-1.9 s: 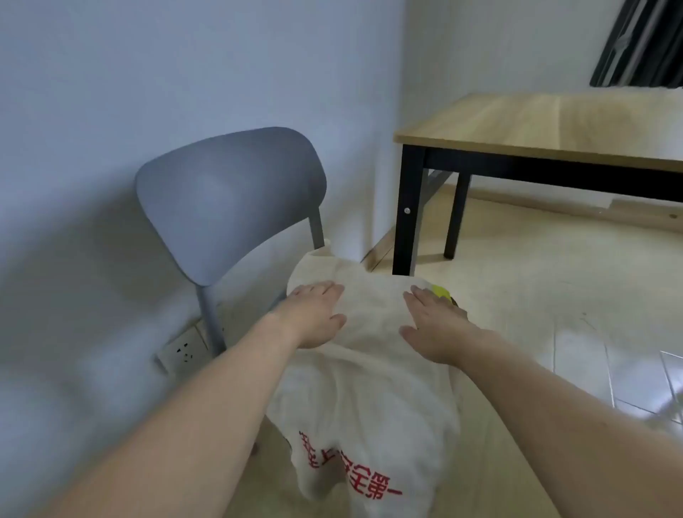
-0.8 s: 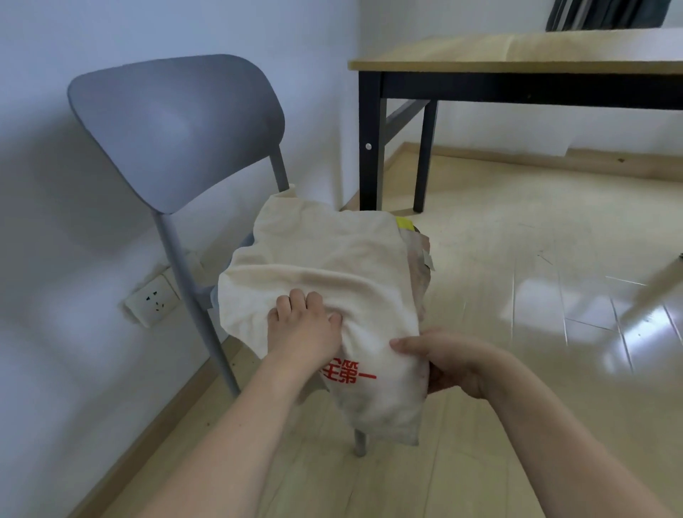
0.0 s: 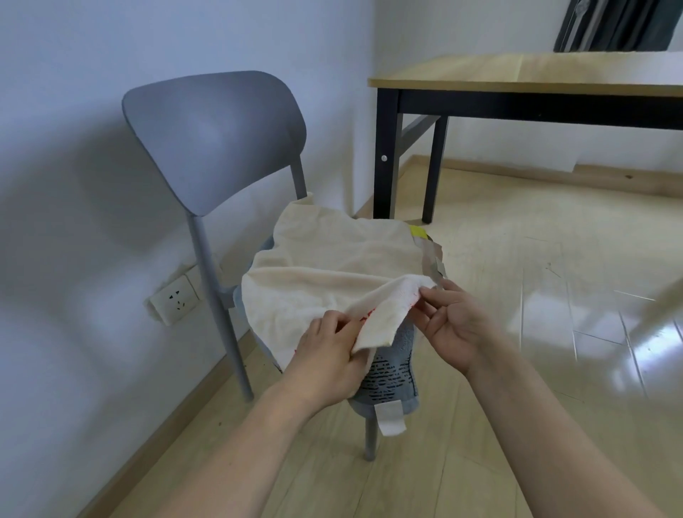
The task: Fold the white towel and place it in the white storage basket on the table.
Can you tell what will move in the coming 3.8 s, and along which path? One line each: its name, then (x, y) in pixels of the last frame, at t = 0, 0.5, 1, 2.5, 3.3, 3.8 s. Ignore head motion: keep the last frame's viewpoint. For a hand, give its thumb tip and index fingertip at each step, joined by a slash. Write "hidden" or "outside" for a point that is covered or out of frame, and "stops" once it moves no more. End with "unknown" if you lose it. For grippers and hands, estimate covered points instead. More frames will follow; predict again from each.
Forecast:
white towel with red lettering: (333, 280) (337, 278) (335, 273) outside (338, 113) (335, 249)
left hand: (369, 344)/(367, 319) (332, 321)/(341, 325) (333, 324)/(339, 315) unknown
right hand: (415, 290)/(421, 272) (389, 337)/(392, 290) (383, 297)/(376, 292) unknown

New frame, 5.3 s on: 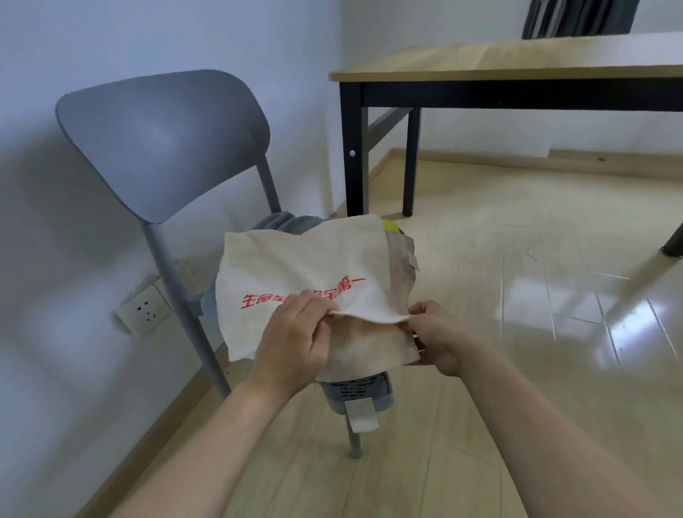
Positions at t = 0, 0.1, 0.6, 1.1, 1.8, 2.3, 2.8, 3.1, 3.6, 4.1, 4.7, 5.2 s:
white towel with red lettering: (315, 283) (314, 287) (315, 291) (308, 280) (304, 272) (302, 271) (289, 258) (275, 201) (289, 219) (316, 258) (320, 204) (314, 225)
left hand: (322, 319)/(334, 316) (324, 336)/(334, 335) (328, 345)/(338, 340) (352, 339)/(334, 325) (340, 300)/(339, 309) (320, 306)/(315, 316) (268, 275)/(258, 288) (167, 183)/(165, 208) (79, 48)/(82, 63) (224, 169)/(182, 149) (194, 49)/(165, 69) (222, 246)/(232, 243)
right hand: (398, 322)/(401, 316) (402, 322)/(392, 317) (392, 312)/(385, 326) (389, 293)/(379, 293) (368, 294)/(371, 264) (380, 264)/(376, 267) (371, 221)/(354, 210) (385, 121)/(362, 112) outside (471, 86)/(464, 95) (434, 42)/(432, 52) (432, 156)/(431, 160)

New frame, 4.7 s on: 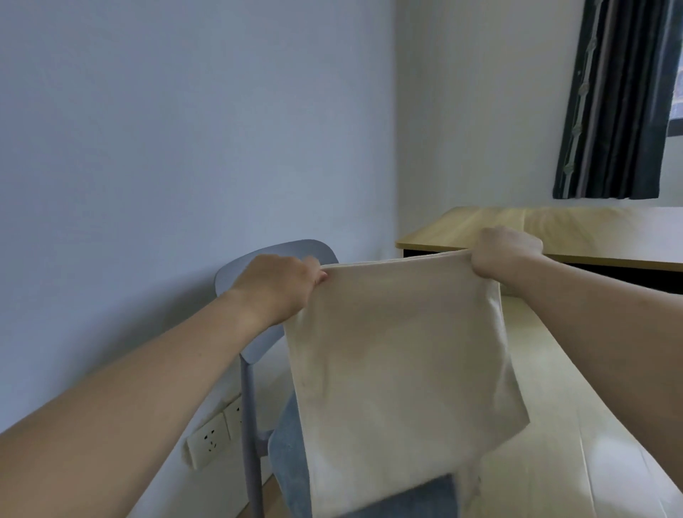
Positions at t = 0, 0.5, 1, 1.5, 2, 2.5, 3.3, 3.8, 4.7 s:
white towel with red lettering: (403, 374) (396, 391) (394, 431) (379, 411) (378, 409) (381, 414) (393, 424) (379, 456) (398, 411)
left hand: (327, 265)/(305, 274) (321, 407)/(332, 406) (326, 421)/(314, 443) (306, 387)/(302, 401) (301, 387)/(299, 391) (326, 387)/(316, 396) (350, 418)/(351, 424) (322, 461)/(331, 441) (358, 379)/(367, 392)
right hand: (492, 254)/(490, 256) (497, 333)/(496, 335) (495, 395)/(504, 405) (435, 358)/(433, 363) (430, 356)/(428, 360) (423, 351)/(419, 357) (389, 317)/(383, 303) (384, 405)/(377, 386) (409, 453)/(410, 444)

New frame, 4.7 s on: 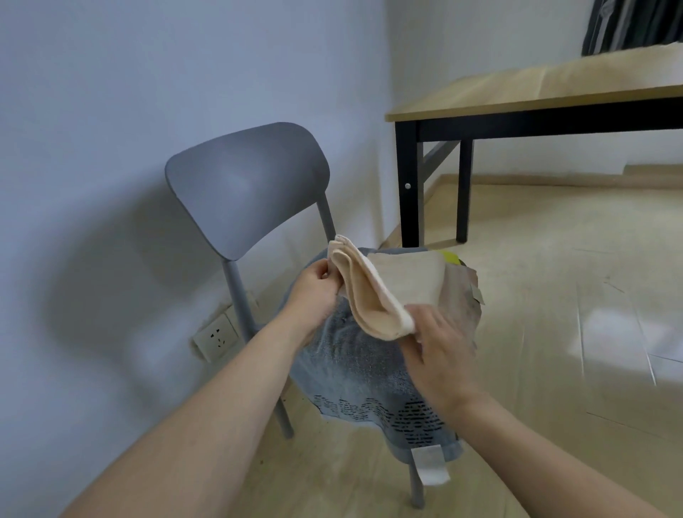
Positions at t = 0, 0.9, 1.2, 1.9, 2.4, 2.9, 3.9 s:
white towel with red lettering: (386, 286) (399, 275) (403, 285) (390, 290) (382, 321) (389, 331) (387, 319)
left hand: (343, 261)/(353, 272) (366, 235)/(366, 251) (370, 256)/(365, 262) (356, 240)/(365, 236) (342, 263)/(348, 259) (345, 288)/(346, 287) (354, 360)/(372, 332)
right hand: (399, 324)/(400, 316) (439, 234)/(432, 245) (437, 254)/(443, 255) (416, 226)/(412, 231) (408, 254)/(404, 261) (408, 279)/(406, 285) (408, 368)/(403, 328)

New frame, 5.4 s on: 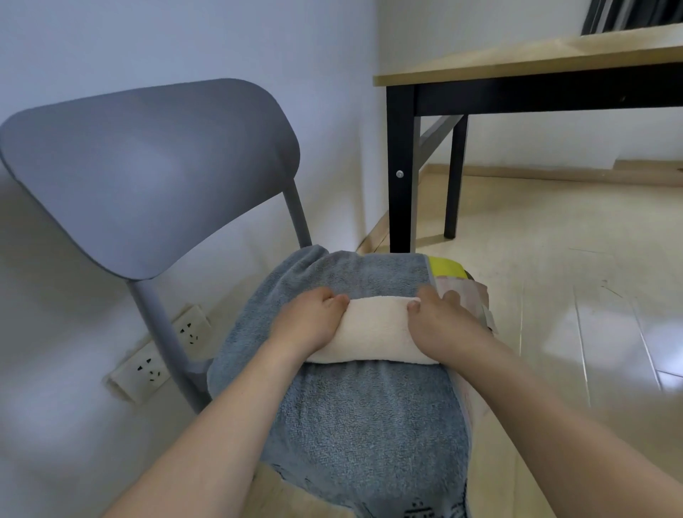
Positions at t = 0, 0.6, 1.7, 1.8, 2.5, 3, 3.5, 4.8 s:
white towel with red lettering: (376, 330) (378, 332) (377, 344) (373, 344) (364, 373) outside (410, 274) hidden
left hand: (344, 291)/(336, 315) (340, 298)/(341, 302) (345, 314)/(336, 320) (344, 312)/(335, 321) (320, 290)/(296, 339) (361, 492)/(352, 462) (395, 272)/(397, 284) unknown
right hand: (416, 297)/(420, 298) (409, 303)/(411, 297) (400, 308)/(404, 317) (387, 293)/(403, 316) (404, 287)/(414, 309) (403, 304)/(412, 341) (411, 196)/(423, 215) outside

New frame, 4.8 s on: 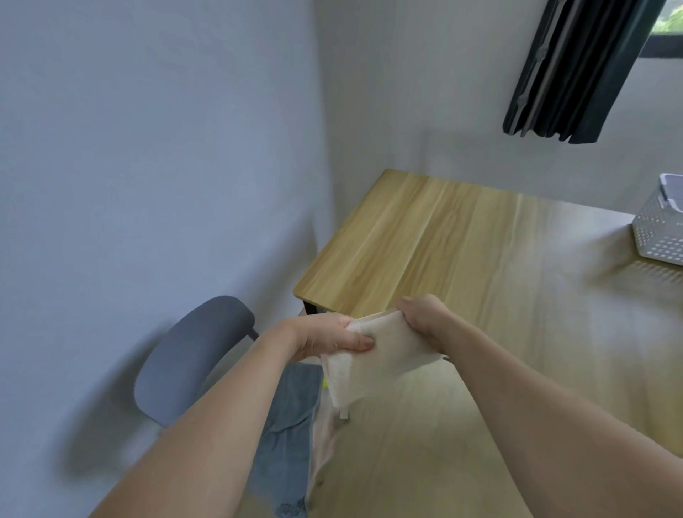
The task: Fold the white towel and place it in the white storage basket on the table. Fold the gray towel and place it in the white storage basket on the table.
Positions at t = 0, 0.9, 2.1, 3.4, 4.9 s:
white towel with red lettering: (380, 355) outside outside outside hidden
left hand: (376, 344)/(375, 347) (673, 290)/(650, 295) outside outside (644, 319)/(599, 291)
right hand: (399, 303)/(400, 318) outside outside outside outside

